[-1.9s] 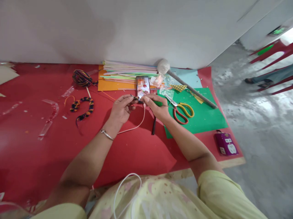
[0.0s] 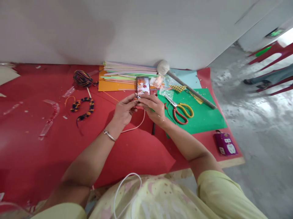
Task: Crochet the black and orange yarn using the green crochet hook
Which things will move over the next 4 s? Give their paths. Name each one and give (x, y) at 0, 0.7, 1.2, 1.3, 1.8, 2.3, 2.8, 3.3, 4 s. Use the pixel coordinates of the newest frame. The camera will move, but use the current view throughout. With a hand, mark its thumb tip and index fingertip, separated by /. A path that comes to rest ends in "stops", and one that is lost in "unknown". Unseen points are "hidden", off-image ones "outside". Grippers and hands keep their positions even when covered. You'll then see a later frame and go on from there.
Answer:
green crochet hook: (150, 109) (150, 111) (147, 106) (146, 106) (147, 102) (150, 103) (155, 103) (157, 103) (157, 103)
small black and orange crochet piece: (138, 99) (135, 103) (136, 102) (135, 101) (136, 101) (139, 104) (140, 104) (140, 102) (141, 104)
right hand: (141, 105)/(136, 101) (138, 108)/(135, 104) (145, 97)/(143, 83) (146, 97)/(144, 83) (138, 105)/(140, 101) (138, 104)/(142, 102) (143, 97)/(143, 106) (146, 96)/(142, 104) (146, 97)/(143, 105)

